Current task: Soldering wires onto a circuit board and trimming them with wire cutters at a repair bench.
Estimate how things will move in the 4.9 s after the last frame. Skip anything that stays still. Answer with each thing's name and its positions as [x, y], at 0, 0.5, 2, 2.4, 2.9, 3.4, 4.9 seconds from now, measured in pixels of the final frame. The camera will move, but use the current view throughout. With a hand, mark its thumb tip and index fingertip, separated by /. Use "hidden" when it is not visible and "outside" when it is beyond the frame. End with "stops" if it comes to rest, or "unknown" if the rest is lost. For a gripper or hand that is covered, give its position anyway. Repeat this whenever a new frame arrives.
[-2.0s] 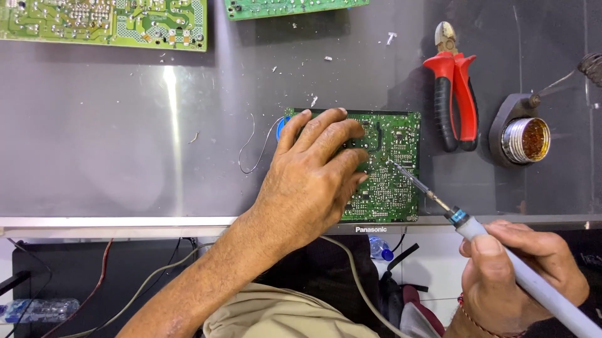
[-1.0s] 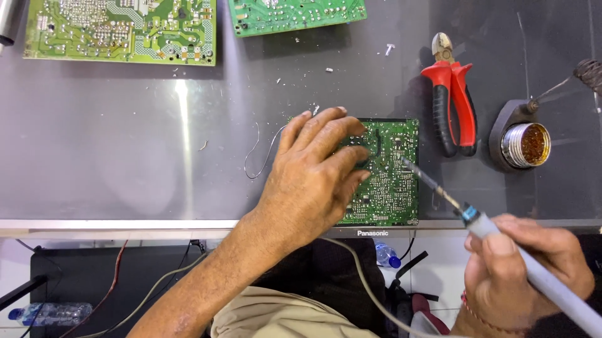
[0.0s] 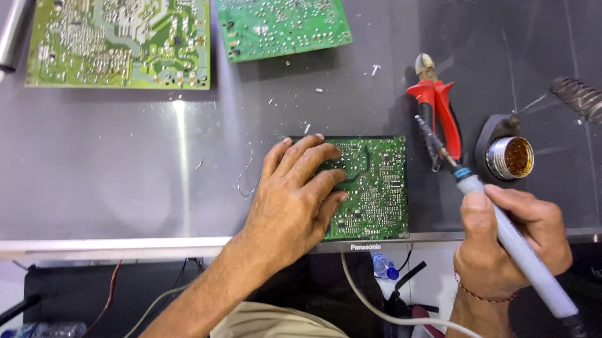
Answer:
grey-blue soldering iron: [491, 211] [506, 239] [483, 267] [483, 264] [484, 263] [479, 258] [493, 255]
thin silver solder wire: [241, 188] [241, 188] [241, 188] [241, 188] [241, 188] [241, 188] [241, 158]
left hand: [344, 191]/[343, 174] [344, 193]/[343, 177] [329, 201]/[329, 191] [329, 201]/[329, 191] [330, 202]/[330, 191] [326, 202]/[327, 191] [228, 146]/[228, 145]
right hand: [474, 188]/[491, 188] [501, 225]/[517, 223] [476, 260]/[492, 258] [474, 256]/[491, 254] [473, 250]/[489, 251] [467, 242]/[482, 239] [482, 245]/[499, 238]

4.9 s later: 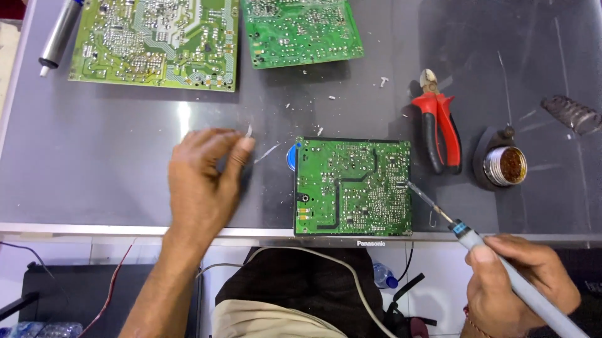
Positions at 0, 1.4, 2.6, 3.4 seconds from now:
grey-blue soldering iron: [489, 255] [483, 254] [479, 263] [497, 252]
left hand: [254, 143]/[252, 143] [360, 182]/[363, 184] [359, 189]/[365, 179] [319, 153]/[317, 146]
right hand: [480, 246]/[495, 240] [461, 235]/[470, 229] [451, 241]/[468, 238] [492, 249]/[515, 247]

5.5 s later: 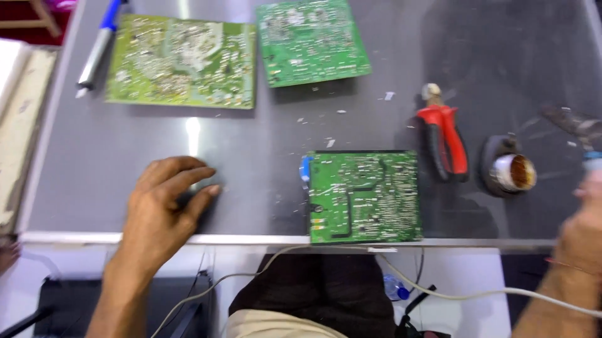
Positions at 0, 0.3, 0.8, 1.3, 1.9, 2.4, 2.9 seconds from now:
grey-blue soldering iron: hidden [589, 194] [574, 199] [571, 201] [565, 203] [561, 201] [557, 201]
left hand: [218, 189]/[215, 174] [220, 190]/[219, 173] [362, 162]/[367, 145] [405, 126]/[403, 124] [403, 119]/[408, 119] [419, 206]/[412, 214] [303, 222]/[303, 233]

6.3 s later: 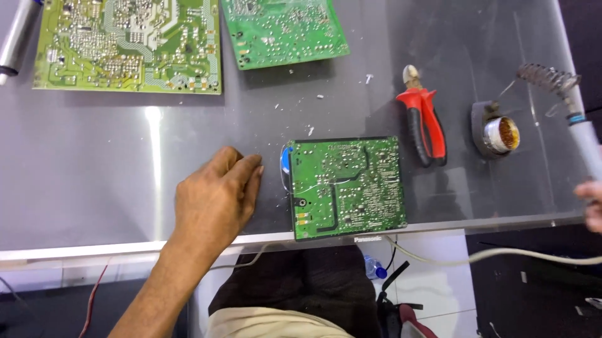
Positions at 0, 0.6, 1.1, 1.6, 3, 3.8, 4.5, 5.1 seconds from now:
grey-blue soldering iron: [587, 146] [550, 161] [533, 162] stops
red and black wire cutters: [420, 111] [420, 111] [420, 111] [420, 111] [484, 264] [439, 214] [437, 213] [431, 213]
left hand: [259, 168]/[257, 160] [258, 169]/[259, 160] [260, 172]/[252, 147] [357, 191]/[375, 178] [356, 212]/[385, 189] [352, 209]/[382, 167] [362, 206]/[387, 154] [350, 202]/[388, 154]
right hand: [576, 192]/[575, 192] [518, 201]/[548, 159] unknown

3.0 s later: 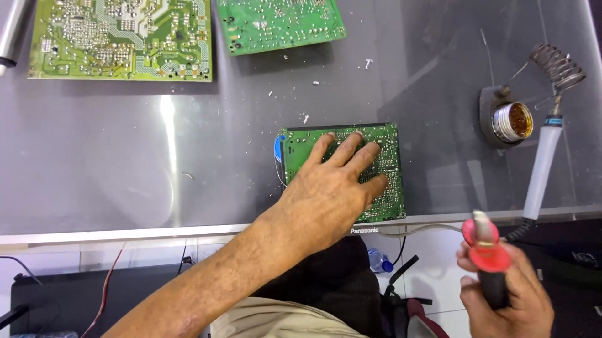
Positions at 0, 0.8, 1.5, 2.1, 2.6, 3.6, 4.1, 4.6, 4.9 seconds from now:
red and black wire cutters: [489, 258] [438, 206] [436, 204] [429, 204] [427, 204] [432, 209] [448, 216] [449, 197] [448, 179]
left hand: [353, 202]/[383, 179] [349, 199]/[380, 155] [359, 195]/[384, 141] [347, 192]/[384, 140] [346, 202]/[384, 140] [349, 209]/[373, 173] [396, 187]/[387, 188] [385, 165]/[385, 184] [380, 148]/[374, 169]
right hand: [466, 277]/[463, 260] [476, 247]/[452, 212] [472, 245]/[451, 214] [421, 226]/[458, 227] [453, 220]/[452, 196] [444, 233]/[445, 199] [479, 232]/[471, 198] [506, 198]/[492, 157] [506, 183]/[491, 208]

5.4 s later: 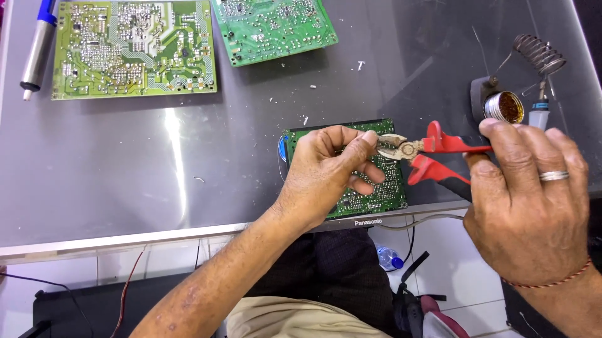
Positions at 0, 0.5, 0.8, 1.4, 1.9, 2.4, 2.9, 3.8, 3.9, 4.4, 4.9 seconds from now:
red and black wire cutters: [442, 160] [448, 161] [442, 166] [440, 143] [434, 123] [434, 123] [434, 124] [457, 198] [444, 197] [434, 192] [433, 191]
left hand: [374, 136]/[378, 152] [330, 115]/[335, 126] [349, 132]/[353, 139] [317, 125]/[305, 137] [369, 198]/[376, 172] [384, 186]/[388, 168] [367, 179]/[378, 174] [362, 170]/[369, 149] [343, 165]/[343, 139] [327, 185]/[315, 135] [329, 185]/[313, 133]
right hand: [479, 154]/[483, 169] [480, 184]/[467, 159] [472, 184]/[460, 160] [434, 168]/[449, 165] [421, 149]/[439, 144] [422, 147]/[440, 141] [421, 147]/[440, 141] [453, 218]/[447, 195] [462, 231]/[445, 199] [474, 228]/[452, 195] [469, 216]/[451, 195]

